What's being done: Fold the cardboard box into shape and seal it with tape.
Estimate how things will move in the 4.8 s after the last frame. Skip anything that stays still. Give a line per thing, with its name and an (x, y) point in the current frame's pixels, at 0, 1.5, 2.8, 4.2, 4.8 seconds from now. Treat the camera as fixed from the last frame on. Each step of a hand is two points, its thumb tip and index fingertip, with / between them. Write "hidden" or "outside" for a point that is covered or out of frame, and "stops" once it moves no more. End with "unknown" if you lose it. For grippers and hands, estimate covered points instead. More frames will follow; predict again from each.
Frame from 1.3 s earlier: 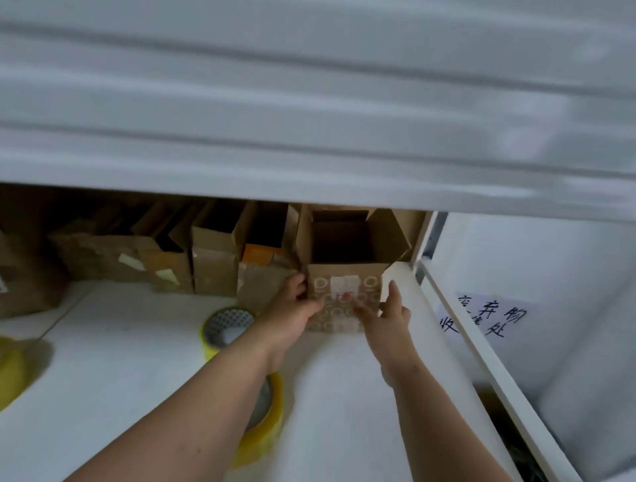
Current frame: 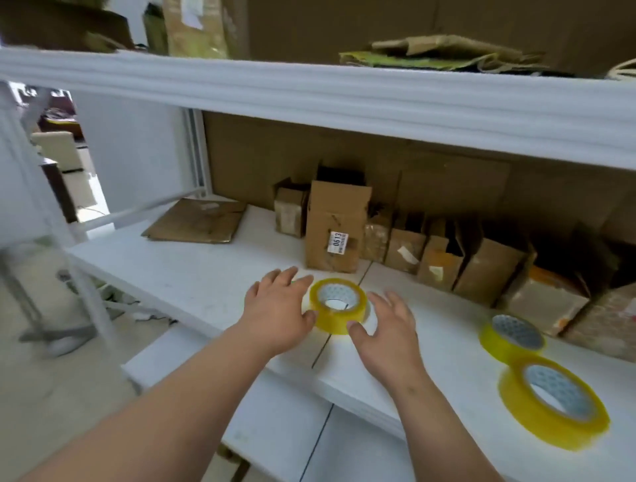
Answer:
brown cardboard box with snail print: (197, 221) (178, 202) (110, 212) (130, 210) (149, 213)
left hand: (317, 305)/(312, 268) (178, 232)/(186, 220) (73, 195)/(110, 214) (127, 193)/(147, 189) (156, 203)/(159, 156)
right hand: (350, 318)/(367, 288) (208, 244)/(227, 236) (204, 214)/(237, 208) (184, 207)/(194, 205) (194, 208)/(218, 172)

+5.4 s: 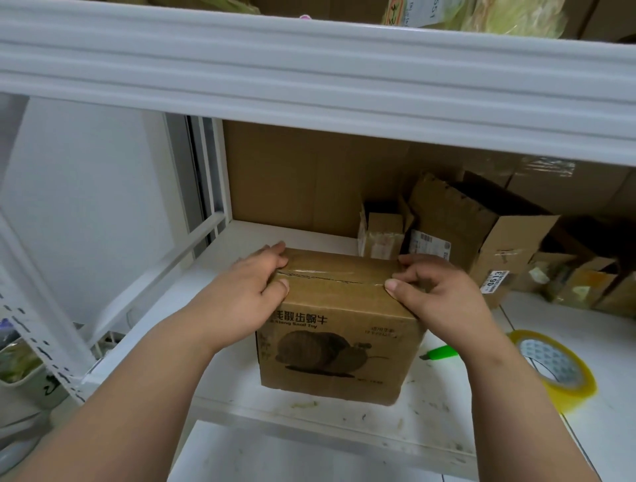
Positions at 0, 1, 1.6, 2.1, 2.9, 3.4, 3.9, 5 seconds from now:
brown cardboard box with snail print: (336, 328) (335, 334) (346, 335) (340, 328) (323, 343) stops
yellow tape roll: (550, 369) (550, 369) (550, 369) (509, 352) (395, 253) (356, 266) (339, 263) (370, 259)
left hand: (286, 275)/(293, 251) (341, 309)/(325, 265) (380, 284)/(363, 239) (372, 277)/(371, 258) (353, 282)/(342, 237) (306, 248)/(310, 254) (283, 236)/(292, 245) (253, 221)/(258, 229)
right hand: (386, 280)/(390, 284) (390, 288)/(381, 270) (486, 357)/(503, 336) (509, 365)/(509, 345) (392, 284)/(389, 255) (350, 285)/(361, 260) (327, 295)/(342, 270) (354, 266)/(349, 240)

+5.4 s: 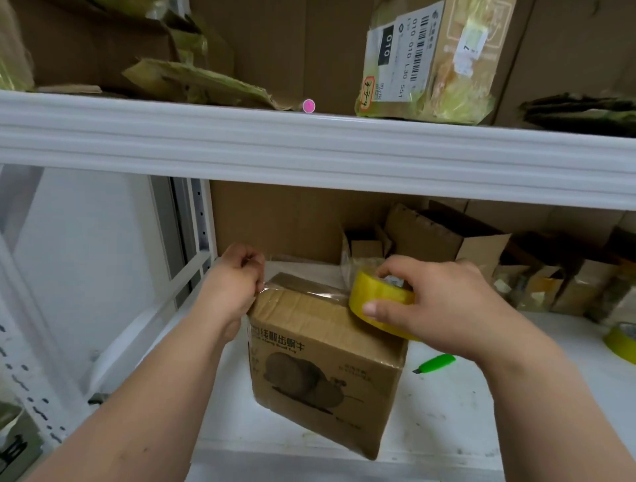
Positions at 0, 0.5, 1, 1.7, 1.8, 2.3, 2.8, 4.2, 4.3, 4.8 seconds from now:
brown cardboard box with snail print: (326, 360) (326, 360) (326, 360) (326, 360) (326, 360) (326, 360) (326, 360) (334, 372) (333, 371) (337, 362)
yellow tape roll: (390, 303) (379, 306) (380, 308) (397, 311) (398, 313) (392, 315) (400, 318) (411, 321) (413, 320) (507, 328)
left hand: (257, 259)/(265, 262) (253, 275)/(258, 278) (250, 273)/(257, 274) (259, 274)/(264, 277) (259, 278)/(264, 280) (261, 264)/(267, 267) (263, 276)/(267, 280) (341, 367)/(320, 273) (340, 371)/(318, 271) (341, 360)/(314, 260)
right hand: (359, 296)/(370, 266) (362, 311)/(362, 287) (380, 324)/(385, 314) (394, 272)/(403, 309) (390, 274)/(400, 307) (381, 284)/(386, 301) (384, 299)/(387, 310) (395, 322)/(389, 311) (401, 332)/(409, 323) (466, 280)/(473, 297)

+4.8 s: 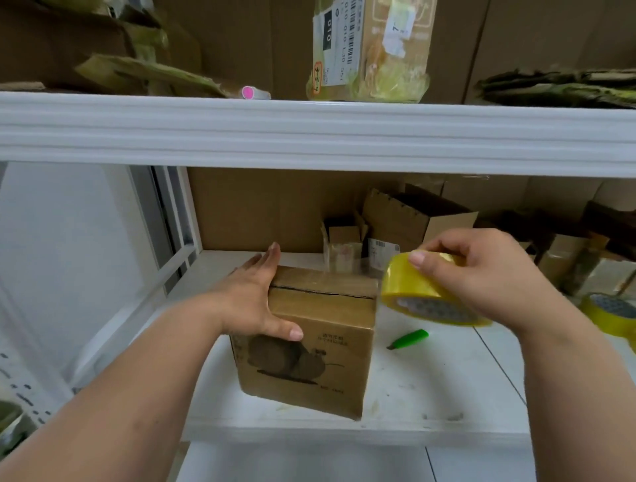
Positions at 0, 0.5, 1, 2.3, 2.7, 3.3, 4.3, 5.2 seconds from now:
brown cardboard box with snail print: (306, 340) (317, 338) (325, 335) (318, 307) (307, 299) (315, 294) (316, 282) (316, 282)
yellow tape roll: (433, 291) (439, 335) (419, 351) (359, 361) (334, 354) (339, 370) stops
green utility knife: (408, 339) (408, 339) (408, 339) (408, 339) (408, 339) (408, 339) (398, 348) (336, 314)
left hand: (304, 335)/(281, 244) (305, 336)/(300, 258) (338, 286)/(299, 264) (338, 305)/(325, 266) (323, 291)/(313, 256) (315, 280)/(310, 257) (319, 334)/(315, 324) (316, 328)/(324, 325)
right hand: (406, 251)/(415, 267) (416, 276)/(424, 299) (389, 298)/(402, 315) (364, 338)/(348, 321) (344, 364)/(330, 341) (341, 366)/(336, 370) (410, 347)/(403, 345) (329, 310)/(327, 314)

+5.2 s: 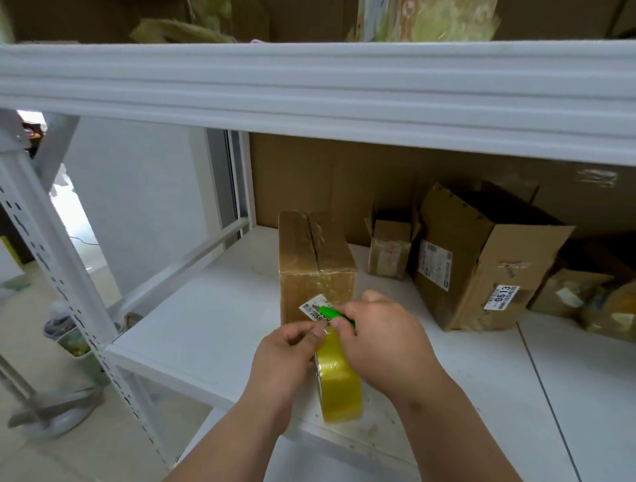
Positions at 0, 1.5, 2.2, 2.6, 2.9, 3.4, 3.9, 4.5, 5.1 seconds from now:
brown cardboard box with snail print: (315, 273) (315, 273) (326, 271) stops
yellow tape roll: (338, 376) (339, 375) (337, 369) (341, 362) (340, 368) (335, 338) (381, 305) (429, 287) (413, 306)
green utility knife: (334, 315) (402, 367) stops
left hand: (320, 324)/(329, 323) (329, 321)/(337, 320) (327, 287)/(326, 245) (313, 272)/(316, 215) (345, 310)/(340, 308) (303, 272)/(298, 294) (286, 235)/(288, 244) (260, 236)/(261, 241) (273, 263)/(274, 271)
right hand: (333, 309)/(334, 312) (342, 327)/(342, 328) (346, 321)/(341, 325) (350, 315)/(344, 318) (339, 308)/(333, 312) (355, 385)/(346, 349) (411, 312)/(399, 285) (434, 247)/(427, 245) (402, 263)/(407, 267)

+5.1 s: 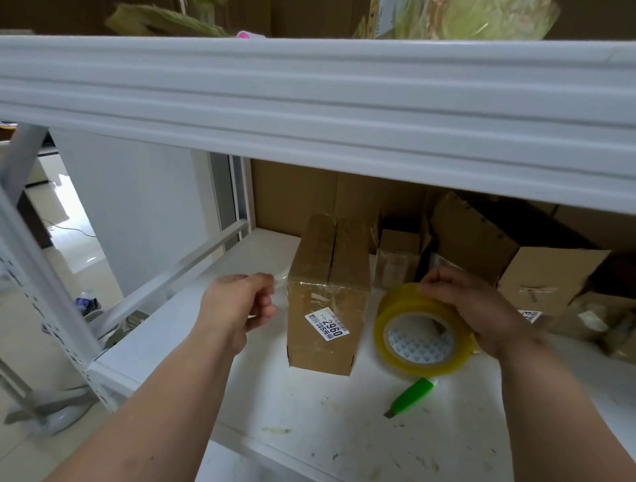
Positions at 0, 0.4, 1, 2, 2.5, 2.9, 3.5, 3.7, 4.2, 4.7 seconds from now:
brown cardboard box with snail print: (328, 293) (328, 293) (332, 292) (322, 289) (325, 289) (327, 290) (324, 287) (332, 278) (344, 275) (341, 282)
yellow tape roll: (422, 332) (406, 341) (395, 352) (395, 352) (395, 352) (395, 352) (395, 352) (373, 353) (333, 355) (312, 378)
left hand: (269, 280)/(270, 290) (288, 281)/(268, 280) (290, 269)/(289, 264) (317, 273)/(285, 278) (293, 272)/(295, 272) (288, 262)/(292, 272) (315, 270)/(282, 245) (346, 302)/(302, 237) (328, 288)/(307, 240) (320, 272)/(282, 230)
right hand: (413, 286)/(418, 291) (387, 296)/(399, 301) (377, 280)/(378, 307) (330, 293)/(370, 301) (347, 293)/(374, 309) (370, 287)/(376, 312) (342, 293)/(368, 300) (338, 314)/(346, 300) (331, 341)/(332, 323) (310, 366)/(305, 369)

